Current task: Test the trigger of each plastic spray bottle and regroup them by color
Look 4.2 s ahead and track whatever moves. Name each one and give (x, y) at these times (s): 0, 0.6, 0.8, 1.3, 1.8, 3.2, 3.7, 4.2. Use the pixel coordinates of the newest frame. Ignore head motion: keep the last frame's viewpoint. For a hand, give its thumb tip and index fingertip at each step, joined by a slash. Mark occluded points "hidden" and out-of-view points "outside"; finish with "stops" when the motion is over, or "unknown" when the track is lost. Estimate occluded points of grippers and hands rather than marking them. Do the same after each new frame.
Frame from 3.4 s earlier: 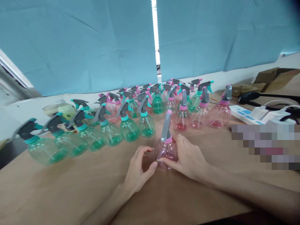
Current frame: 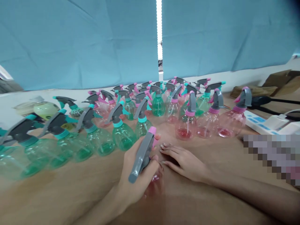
pink spray bottle with grey head: (151, 166) (151, 166) (151, 165) (150, 165) (144, 150) (143, 150) (143, 152) (144, 152)
left hand: (154, 157)/(160, 140) (153, 154)/(160, 144) (153, 155)/(160, 145) (151, 153)/(157, 148) (146, 143)/(151, 130) (146, 142)/(151, 129) (144, 143)/(150, 139) (147, 142)/(151, 133)

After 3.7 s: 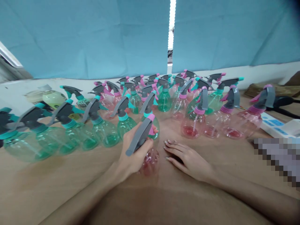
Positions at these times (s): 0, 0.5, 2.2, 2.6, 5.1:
left hand: (149, 139)/(155, 135) (152, 138)/(156, 129) (151, 140)/(152, 142) (151, 140)/(155, 135) unknown

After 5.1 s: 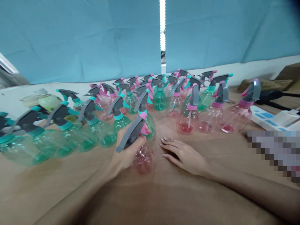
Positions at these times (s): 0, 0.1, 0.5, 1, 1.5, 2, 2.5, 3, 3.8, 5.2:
pink spray bottle with grey head: hidden (141, 145) (142, 145) (147, 152) (152, 160) (170, 126) (168, 117) (166, 114) stops
pink spray bottle with grey head: (190, 112) (190, 112) (190, 112) (190, 112) (190, 112) (190, 112) (190, 112) (190, 112) (190, 111) (162, 150)
right hand: (166, 156)/(160, 147) (165, 156)/(160, 147) (164, 160)/(160, 145) (160, 180)/(157, 144) (150, 192)/(153, 154) (169, 141)/(173, 122) (168, 129)/(172, 115) (166, 127)/(171, 111) (185, 118)/(195, 102) (152, 166)/(162, 144)

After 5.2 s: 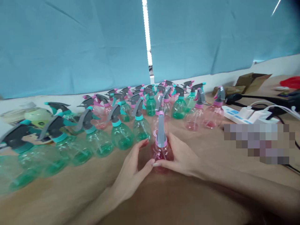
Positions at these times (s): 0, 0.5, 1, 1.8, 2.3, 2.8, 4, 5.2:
pink spray bottle with grey head: (161, 148) (132, 165) (130, 163) (126, 157) stops
left hand: (151, 157)/(147, 141) (140, 153)/(131, 130) (131, 146)/(132, 131) (129, 145)/(136, 134) (129, 147)/(132, 146) (129, 147)/(136, 135) (129, 147)/(136, 134) (130, 148)/(134, 136)
right hand: (154, 163)/(160, 144) (119, 202)/(124, 172) (121, 200)/(125, 157) (143, 191)/(140, 155) unknown

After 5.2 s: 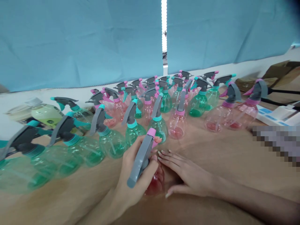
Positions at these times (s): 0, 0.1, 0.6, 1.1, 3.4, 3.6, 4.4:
left hand: (155, 158)/(160, 144) (154, 159)/(160, 145) (153, 160)/(157, 155) (153, 159)/(159, 145) (152, 160)/(155, 155) unknown
right hand: (170, 202)/(158, 158) (169, 202)/(159, 159) (168, 199)/(158, 158) (168, 198)/(158, 158) (169, 197)/(157, 159) (169, 197)/(158, 159) (168, 189)/(158, 160)

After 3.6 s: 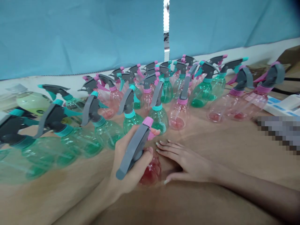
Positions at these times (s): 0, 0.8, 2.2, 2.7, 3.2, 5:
right hand: (168, 186)/(156, 150) (167, 179)/(157, 150) (167, 178)/(157, 150) (167, 178)/(157, 150) (167, 178)/(157, 151) (171, 192)/(158, 150)

